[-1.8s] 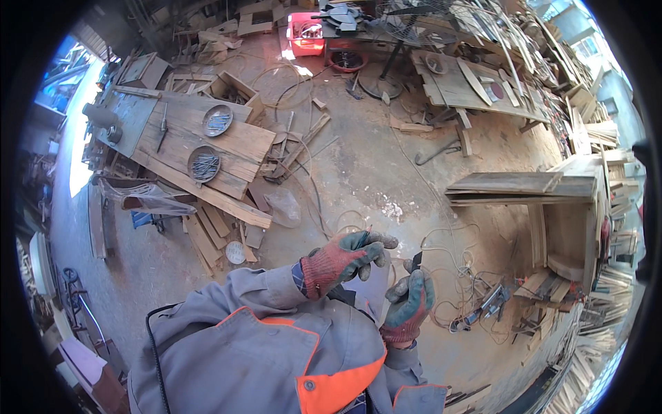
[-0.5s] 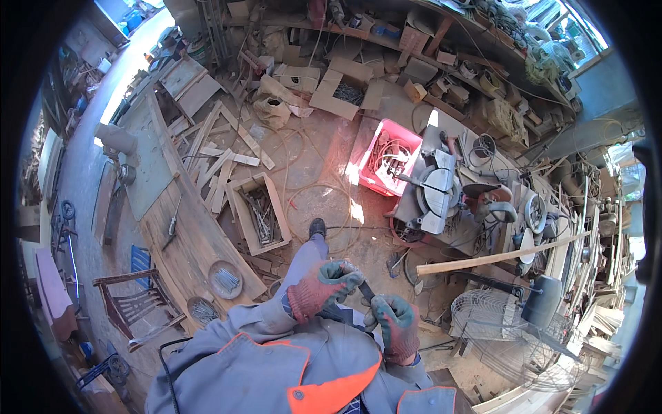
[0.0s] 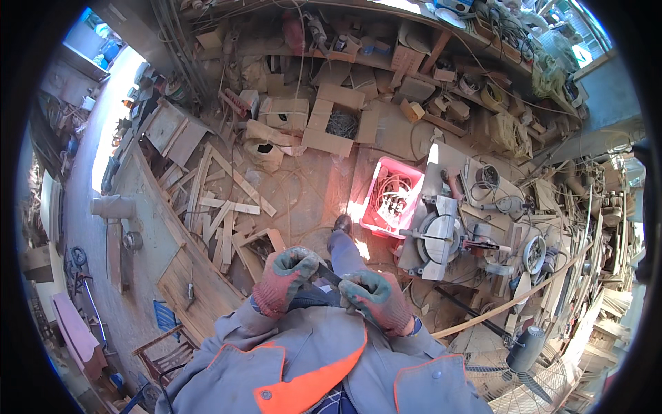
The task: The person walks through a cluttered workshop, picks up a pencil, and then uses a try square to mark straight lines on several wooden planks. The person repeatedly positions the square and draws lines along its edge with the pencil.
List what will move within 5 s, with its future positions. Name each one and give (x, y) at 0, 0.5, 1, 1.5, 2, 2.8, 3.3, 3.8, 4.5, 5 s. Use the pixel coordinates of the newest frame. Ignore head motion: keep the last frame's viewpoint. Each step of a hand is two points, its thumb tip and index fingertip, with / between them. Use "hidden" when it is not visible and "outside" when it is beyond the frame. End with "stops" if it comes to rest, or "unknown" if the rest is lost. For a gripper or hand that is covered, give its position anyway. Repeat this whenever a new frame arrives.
small dark knife blade: (330, 276) (331, 113) (410, 70) (416, 7) hidden hidden hidden hidden hidden hidden
teal pencil: (313, 259) (314, 99) (320, 33) hidden hidden (419, 128) hidden hidden hidden hidden
left hand: (314, 262)/(316, 262) (308, 95)/(314, 103) (315, 28)/(322, 36) (311, 28)/(318, 36) (342, 16)/(347, 25) (422, 141)/(409, 151) (394, 376)/(381, 367) outside outside outside
right hand: (346, 291)/(341, 288) (348, 126)/(341, 127) (409, 70)/(401, 76) (412, 8)/(408, 14) (394, 128)/(394, 130) (253, 237)/(255, 242) (286, 317)/(288, 318) (274, 328)/(275, 335) (316, 398)/(317, 397) outside

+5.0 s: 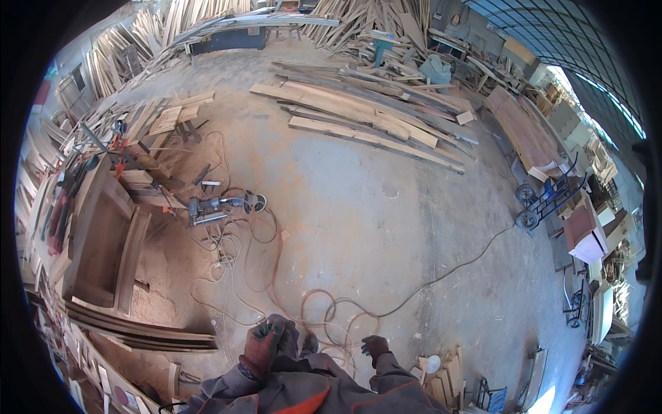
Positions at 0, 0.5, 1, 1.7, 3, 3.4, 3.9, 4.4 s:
teal pencil: hidden (294, 157) hidden hidden hidden (226, 31) (209, 36) (192, 40)
left hand: (280, 323)/(289, 326) (300, 154)/(307, 166) (289, 98)/(295, 106) (267, 56)/(272, 60) (236, 33)/(238, 36) (226, 28)/(227, 30) (206, 39)/(207, 40) (190, 45)/(190, 46)
right hand: (365, 339)/(361, 341) (364, 302)/(364, 306) (344, 218)/(347, 220) (321, 114)/(320, 118) (242, 36)/(241, 37) (230, 32)/(229, 34) (212, 31)/(210, 36) (191, 37)/(190, 42)

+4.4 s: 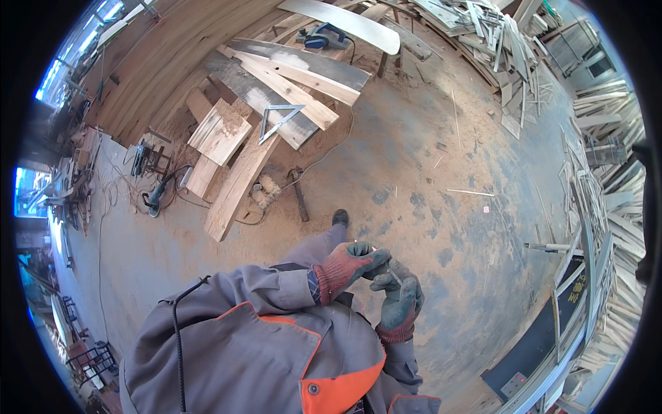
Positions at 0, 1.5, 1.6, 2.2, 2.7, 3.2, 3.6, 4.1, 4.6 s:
teal pencil: (394, 275) (385, 115) (378, 116) (386, 142) (386, 153) (380, 154) hidden hidden hidden
metal triangular try square: (277, 119) (277, 119) (277, 119) (277, 119) (277, 119) (280, 117) (281, 115) (301, 97) (290, 92)
wide tapered grey and pale wooden plank: (271, 95) (271, 95) (271, 95) (271, 95) (271, 95) (271, 95) (271, 95) (286, 93) (287, 90)
left hand: (378, 255)/(382, 255) (238, 187)/(237, 196) (239, 187)/(237, 195) (259, 199)/(251, 210) (265, 202)/(261, 213) (270, 149)/(258, 148) (266, 132)/(258, 137) (282, 111)/(277, 112) (280, 89)/(277, 87)
right hand: (414, 282)/(396, 261) (392, 105)/(388, 117) (387, 106)/(382, 119) (393, 132)/(390, 143) (393, 143)/(391, 153) (385, 144)/(383, 156) (344, 140)/(336, 151) (360, 129)/(351, 135) (354, 146)/(355, 148)

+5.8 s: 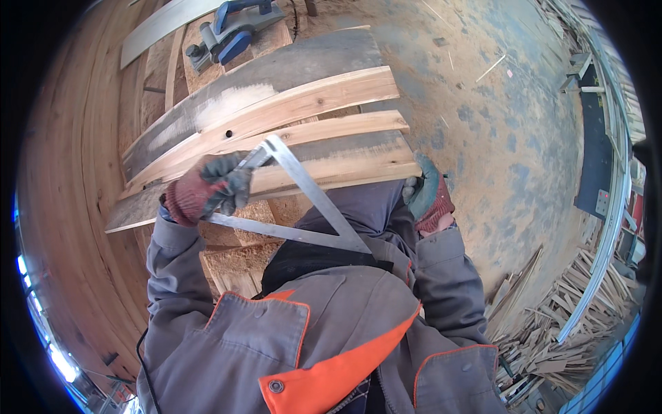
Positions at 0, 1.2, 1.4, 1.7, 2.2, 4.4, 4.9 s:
teal pencil: hidden hidden (410, 194) (406, 194) (403, 195) (418, 122) (418, 118)
metal triangular try square: (284, 202) (313, 188) (313, 190) (314, 189) (313, 190) (329, 160) (331, 157)
wide tapered grey and pale wooden plank: (271, 171) (266, 159) (266, 163) (266, 163) (267, 163) (246, 143) (245, 141)
left hand: (236, 176)/(247, 179) (297, 179)/(301, 160) (297, 180)/(302, 160) (296, 177)/(301, 158) (293, 183)/(299, 160) (313, 141)/(319, 100) (317, 137)/(322, 98)
right hand: (423, 156)/(416, 160) (438, 185)/(427, 156) (410, 182)/(401, 166) (397, 181)/(392, 169) (383, 191)/(391, 171) (408, 104)/(409, 101) (408, 102)/(411, 97)

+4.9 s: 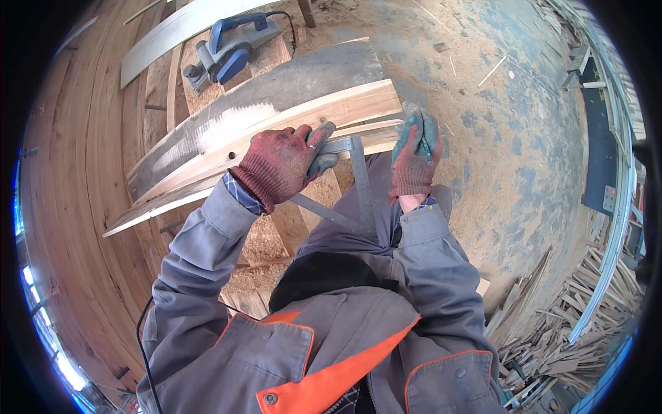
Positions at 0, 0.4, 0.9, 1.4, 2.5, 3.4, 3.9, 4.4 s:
teal pencil: (424, 141) (425, 140) (424, 139) (428, 145) (394, 235) (387, 244) (438, 176) (424, 191)
metal triangular try square: (336, 183) (337, 183) (337, 183) (337, 184) (340, 204) (336, 203) (323, 209) hidden
wide tapered grey and pale wooden plank: (248, 168) (249, 170) (248, 171) (251, 171) (263, 180) (262, 182) (261, 184) (272, 188)
left hand: (321, 166)/(324, 124) (317, 166)/(323, 125) (314, 169)/(325, 125) (330, 171)/(316, 136) (313, 185)/(321, 160) (326, 194)/(319, 159) (313, 211)/(309, 176) unknown
right hand: (413, 124)/(416, 118) (414, 123)/(415, 118) (414, 122)/(414, 117) (420, 134)/(422, 124) (375, 224)/(387, 196) (372, 228)/(378, 205) (429, 168)/(422, 161) (412, 188)/(413, 181)

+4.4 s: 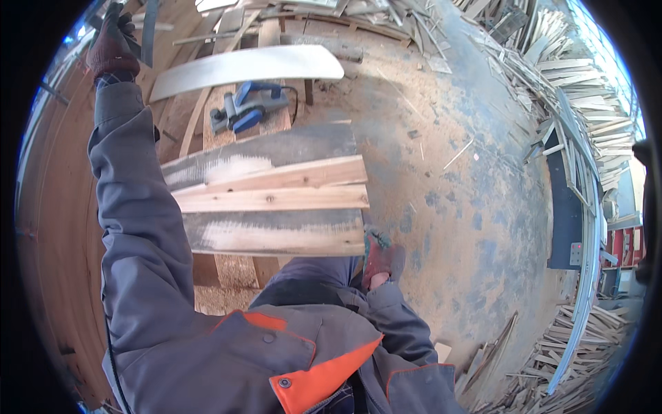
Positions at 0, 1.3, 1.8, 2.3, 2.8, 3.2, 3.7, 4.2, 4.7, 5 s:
teal pencil: (378, 239) (373, 257) (357, 253) (378, 225) (386, 214) (385, 228) (386, 234) stops
metal triangular try square: (148, 26) (239, 242) (235, 248) (202, 191) (252, 234) (290, 213) (301, 225) stops
left hand: (116, 6)/(122, 8) (227, 240)/(229, 236) (218, 247)/(221, 239) (181, 190)/(184, 184) (237, 221)/(240, 209) (294, 194)/(306, 168) (294, 212)/(309, 188) (300, 207)/(309, 195) (292, 210)/(305, 193) (290, 210)/(304, 193)
right hand: (368, 235)/(370, 231) (362, 251)/(367, 242) (358, 261)/(353, 247) (368, 230)/(367, 210) (371, 208)/(367, 200) (370, 223)/(369, 215) (372, 227)/(369, 219) stops

